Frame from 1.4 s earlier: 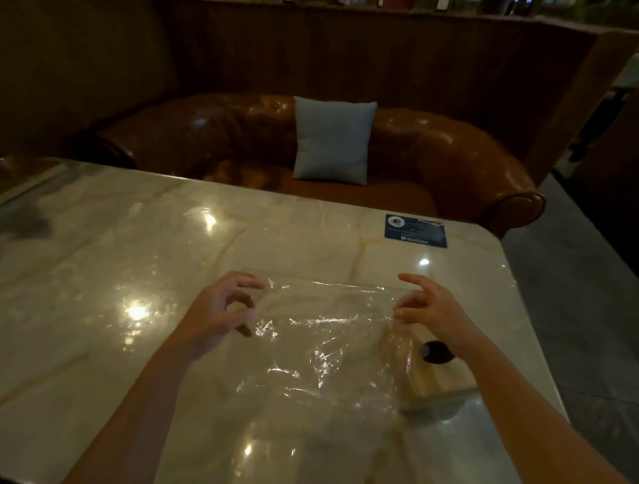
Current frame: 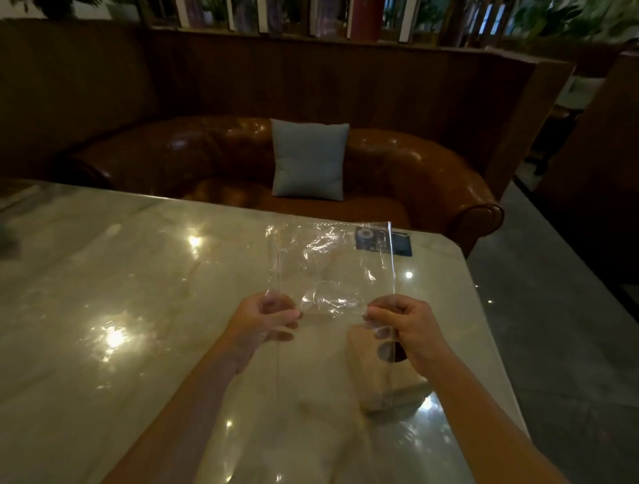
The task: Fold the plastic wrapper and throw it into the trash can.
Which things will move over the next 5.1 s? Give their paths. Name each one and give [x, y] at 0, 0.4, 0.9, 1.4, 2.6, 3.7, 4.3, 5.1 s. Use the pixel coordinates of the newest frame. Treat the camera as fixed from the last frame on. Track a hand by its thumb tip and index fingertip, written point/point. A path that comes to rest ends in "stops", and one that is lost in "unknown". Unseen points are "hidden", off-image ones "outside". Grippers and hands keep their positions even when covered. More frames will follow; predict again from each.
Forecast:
clear plastic wrapper: [332, 309] [337, 317] [342, 319] [353, 317] [365, 340] [447, 366] [578, 395] [519, 454]
left hand: [299, 317]/[295, 308] [297, 305]/[295, 304] [296, 307]/[297, 303] [299, 307]/[305, 302] [348, 334]/[345, 330] [422, 343]/[419, 339] [573, 389]/[564, 355] [517, 451]/[507, 435]
right hand: [365, 310]/[366, 308] [378, 317]/[377, 318] [396, 322]/[388, 320] [412, 323]/[401, 314] [405, 315]/[398, 287] [476, 364]/[482, 360] [610, 398]/[610, 382] [528, 460]/[532, 459]

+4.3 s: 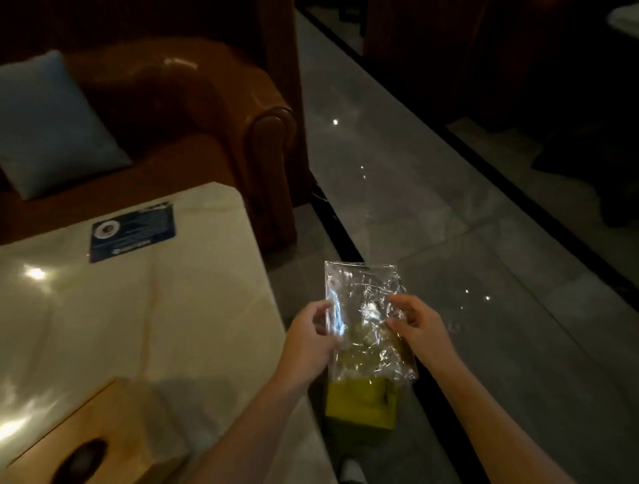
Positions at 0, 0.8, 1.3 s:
clear plastic wrapper: [367, 322] [381, 347] [366, 364]
left hand: [345, 339]/[335, 299] [373, 352]/[366, 339] [361, 391]/[354, 377]
right hand: [386, 320]/[385, 299] [384, 353]/[390, 345] [372, 389]/[380, 377]

